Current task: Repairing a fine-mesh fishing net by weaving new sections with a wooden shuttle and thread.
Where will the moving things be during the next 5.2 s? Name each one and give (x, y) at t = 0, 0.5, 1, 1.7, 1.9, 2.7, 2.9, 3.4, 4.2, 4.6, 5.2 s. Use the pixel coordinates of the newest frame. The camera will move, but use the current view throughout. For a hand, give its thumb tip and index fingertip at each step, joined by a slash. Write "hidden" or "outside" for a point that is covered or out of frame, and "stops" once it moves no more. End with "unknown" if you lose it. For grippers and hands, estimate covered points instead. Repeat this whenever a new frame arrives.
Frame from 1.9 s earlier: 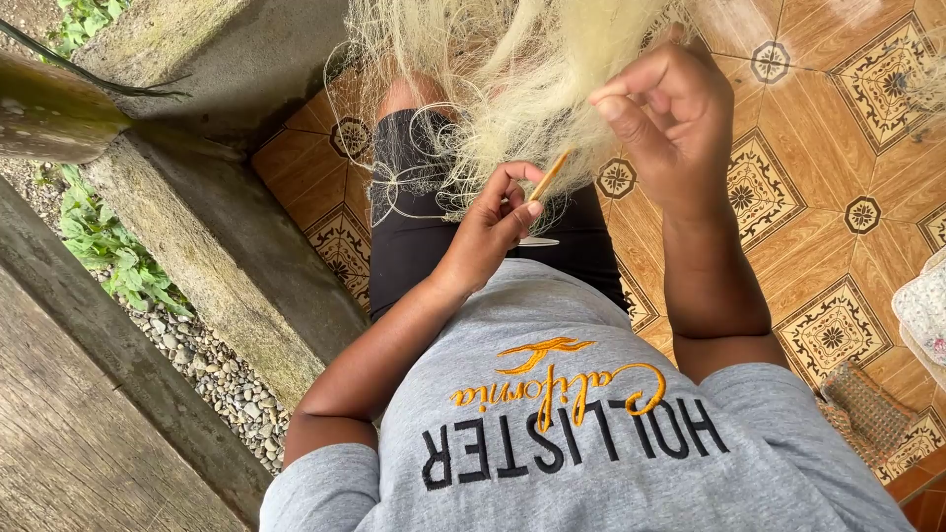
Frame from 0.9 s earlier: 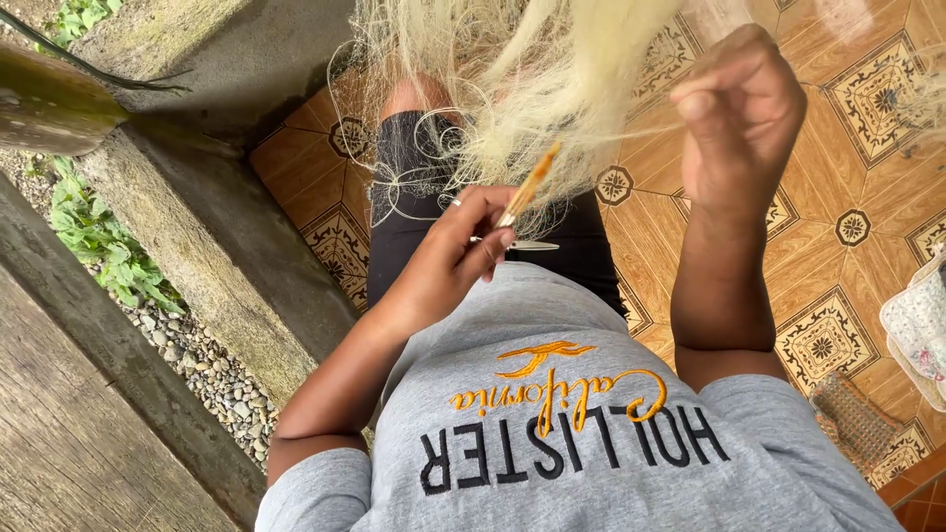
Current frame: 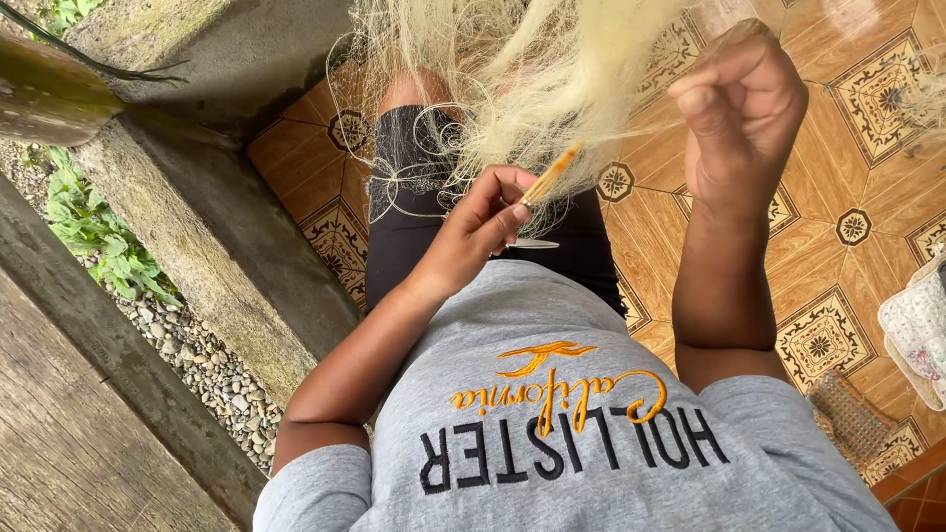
wooden netting shuttle: (538, 189) (548, 211) (547, 213) (553, 218) (552, 220) (541, 215) (520, 196) (472, 161) (586, 154) (582, 150) (664, 165)
pale fine-mesh fishing net: (547, 81) (546, 80) (545, 81) (543, 85) (543, 86) (543, 85) (541, 84) (548, 85) (589, 27) stops
left hand: (526, 208)/(535, 184) (532, 227)/(545, 204) (539, 220)/(538, 216) (551, 232)/(551, 218) (551, 241)/(549, 217) (541, 229)/(541, 209) (523, 206)/(520, 191) (472, 171)/(486, 154) (568, 160)/(592, 136) (560, 152)/(581, 136) (627, 169)/(657, 154)
right hand: (690, 89)/(697, 91) (684, 81)/(699, 76) (679, 79)/(693, 78) (677, 71)/(692, 69) (675, 70)/(692, 66) (668, 65)/(682, 65) (673, 71)/(688, 69) (683, 75)/(697, 75) (670, 140)/(661, 142) (643, 157)/(639, 152) (616, 172)/(621, 164)

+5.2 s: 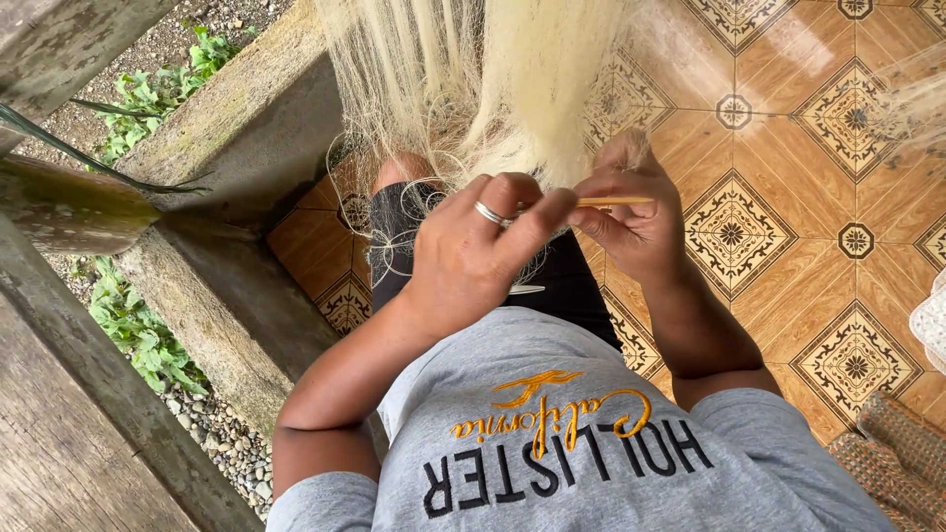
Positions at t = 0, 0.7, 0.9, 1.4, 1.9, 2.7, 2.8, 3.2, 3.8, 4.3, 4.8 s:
wooden netting shuttle: (579, 202) (654, 329) (646, 346) (570, 260) (576, 257) (531, 221) (535, 220) (540, 226) (526, 265) (491, 220) (459, 277)
pale fine-mesh fishing net: (520, 100) (509, 117) (508, 122) (505, 121) (503, 127) (511, 122) (511, 119) (512, 112) (513, 111) (508, 115) (504, 119)
left hand: (549, 211)/(573, 195) (677, 372)/(683, 384) (661, 366)/(669, 380) (572, 270)/(572, 251) (567, 264)/(578, 250) (525, 230)/(534, 212) (532, 230)/(541, 210) (535, 232)/(548, 209) (560, 287)/(565, 286) (547, 234)/(507, 171) (523, 269)/(524, 287)
right hand: (566, 212)/(570, 204) (600, 169)/(592, 172) (606, 163)/(602, 169) (610, 170)/(614, 173) (620, 169)/(623, 165) (596, 182)/(594, 182) (594, 184)/(589, 182) (586, 180)/(583, 181) (585, 147)/(588, 151) (583, 156)/(586, 156) (589, 164)/(592, 161)

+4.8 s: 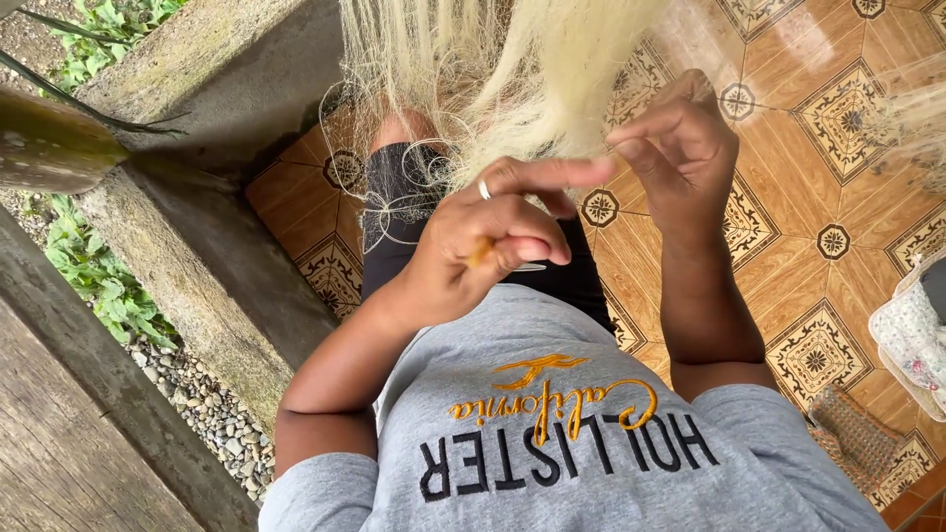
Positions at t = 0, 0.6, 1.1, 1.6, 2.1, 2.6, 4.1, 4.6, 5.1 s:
wooden netting shuttle: (480, 251) (528, 219) (470, 219) (502, 221) (514, 205) (519, 204) (533, 130) (531, 124) (521, 129)
pale fine-mesh fishing net: (535, 83) (533, 86) (531, 87) (536, 76) (539, 65) (546, 59) (546, 48) (548, 51) (539, 58)
left hand: (551, 248)/(549, 268) (588, 234)/(566, 158) (523, 207)/(536, 233) (570, 202)/(563, 192) (585, 179)/(584, 166) (579, 175)/(586, 165) (593, 167)/(592, 159) (595, 148)/(602, 145) (597, 147)/(594, 133)
right hand: (621, 142)/(623, 139) (615, 156)/(610, 150) (609, 157)/(608, 155) (608, 166)/(605, 161) (601, 178)/(606, 173) (605, 170)/(601, 170) (587, 173)/(595, 171) (620, 159)/(613, 153) (623, 158)/(614, 156)

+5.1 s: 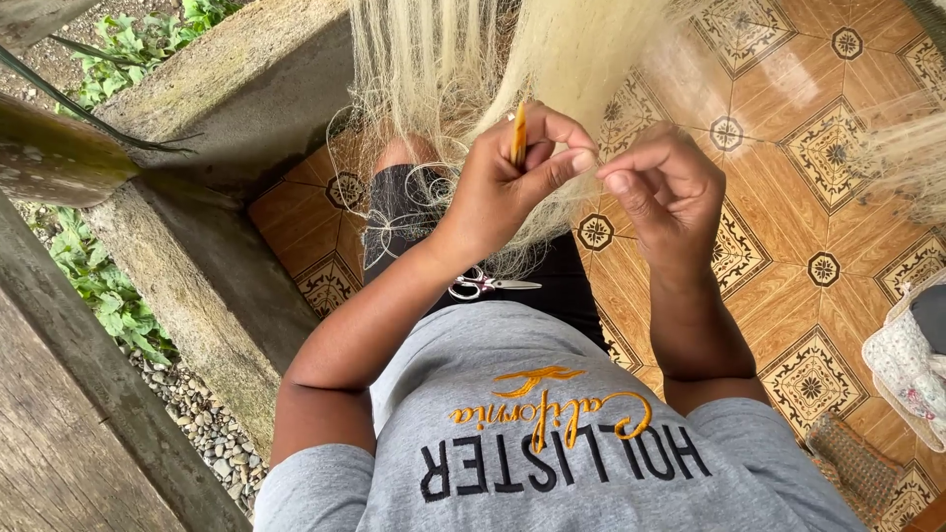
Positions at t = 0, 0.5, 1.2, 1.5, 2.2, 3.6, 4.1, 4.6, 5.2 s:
wooden netting shuttle: (517, 148) (490, 201) (490, 224) (476, 212) (495, 173) (504, 282) (503, 196) (511, 191) (553, 189)
pale fine-mesh fishing net: (535, 83) (532, 94) (533, 96) (533, 95) (537, 89) (531, 109) (533, 94) stops
left hand: (589, 165)/(586, 152) (564, 195)/(558, 175) (547, 203)/(548, 178) (537, 177)/(537, 147) (565, 151)/(530, 172) (563, 312)/(574, 257) (554, 176)/(561, 156) (559, 185)/(566, 166) (578, 190)/(629, 146)
right hand: (614, 176)/(606, 175) (616, 174)/(609, 175) (608, 174)/(602, 174) (605, 179)/(598, 177) (596, 182)/(593, 181) (624, 159)/(629, 159) (609, 173)/(615, 172) (606, 178)/(615, 180) (588, 202)/(594, 186)

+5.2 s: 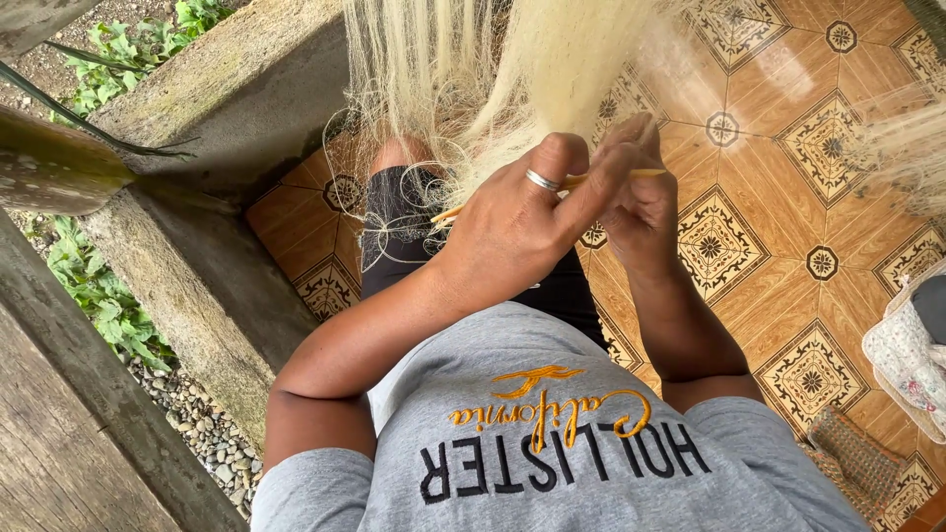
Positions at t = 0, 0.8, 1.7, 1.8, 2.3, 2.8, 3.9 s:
wooden netting shuttle: (550, 185) (644, 335) (555, 283) (565, 262) (505, 213) (496, 221) (558, 354)
left hand: (575, 185)/(625, 140) (673, 374)/(660, 389) (580, 297)/(583, 288) (577, 262)/(587, 248) (538, 199)/(546, 189) (563, 208)/(564, 206) (589, 416)/(606, 378)
right hand: (585, 198)/(591, 181) (603, 174)/(608, 176) (629, 173)/(626, 175) (637, 172)/(629, 175) (631, 182)/(626, 188) (618, 187)/(610, 192) (612, 145)/(612, 147)

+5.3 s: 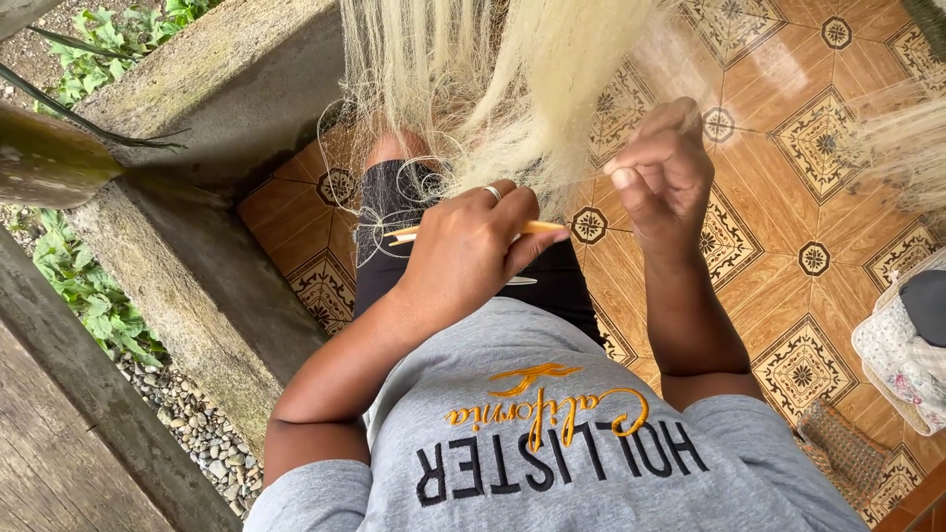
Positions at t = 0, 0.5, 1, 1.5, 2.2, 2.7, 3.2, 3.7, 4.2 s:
wooden netting shuttle: (480, 231) (488, 247) (459, 162) (467, 196) (509, 245) (510, 241) (511, 248) stops
left hand: (564, 232)/(518, 227) (563, 246)/(529, 254) (546, 134)/(516, 160) (550, 184)/(512, 202) (589, 251)/(551, 254) (590, 248)/(558, 250) (593, 259)/(561, 255) (586, 259)/(553, 263) (590, 263)/(555, 265)
right hand: (619, 175)/(619, 171) (622, 175)/(621, 170) (607, 190)/(606, 184) (626, 158)/(616, 151) (619, 165)/(613, 153) (607, 175)/(606, 162) (606, 175)/(609, 164) (611, 156)/(635, 167) (600, 167)/(596, 181)

